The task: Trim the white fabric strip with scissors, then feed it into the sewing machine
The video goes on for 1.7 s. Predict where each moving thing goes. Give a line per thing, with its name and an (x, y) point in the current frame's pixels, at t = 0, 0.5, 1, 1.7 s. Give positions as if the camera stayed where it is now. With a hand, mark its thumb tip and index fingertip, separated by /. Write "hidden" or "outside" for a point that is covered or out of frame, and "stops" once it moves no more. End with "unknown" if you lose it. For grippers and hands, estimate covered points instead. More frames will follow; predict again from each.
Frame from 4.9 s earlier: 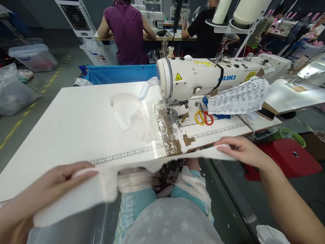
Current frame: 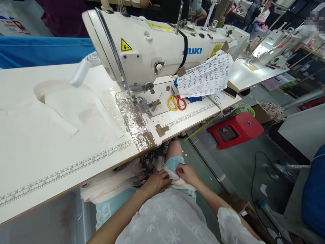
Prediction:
white fabric strip: (174, 176) (190, 152) (169, 168) (116, 132)
left hand: (165, 183)/(171, 183) (169, 177)/(174, 170) (176, 161)/(170, 170) outside
right hand: (177, 168)/(178, 169) (206, 145)/(204, 147) (179, 161)/(174, 159) (201, 109)/(197, 108)

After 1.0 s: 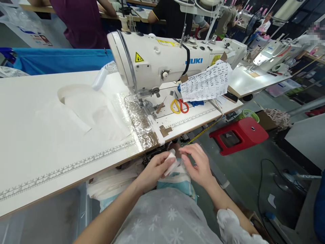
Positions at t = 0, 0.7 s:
white fabric strip: (172, 164) (126, 129)
left hand: (178, 158)/(172, 167) outside/(10, 164)
right hand: (181, 157)/(176, 156) (201, 111)/(198, 110)

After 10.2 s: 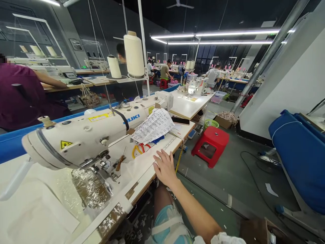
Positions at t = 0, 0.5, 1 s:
white fabric strip: (104, 213) (88, 236) outside
right hand: (154, 164)/(152, 157) (150, 183)/(145, 177) (157, 229)/(154, 226)

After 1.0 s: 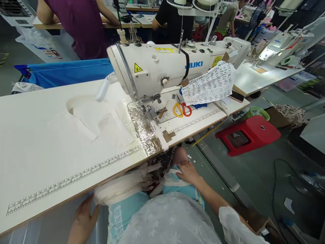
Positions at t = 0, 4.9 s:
right hand: (177, 170)/(175, 168) (191, 127)/(190, 120)

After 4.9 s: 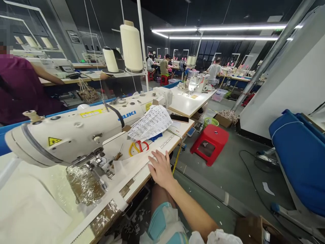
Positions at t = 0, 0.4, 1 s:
white fabric strip: (102, 203) (79, 241) hidden
right hand: (148, 166)/(146, 158) (144, 183)/(141, 174) outside/(151, 239)

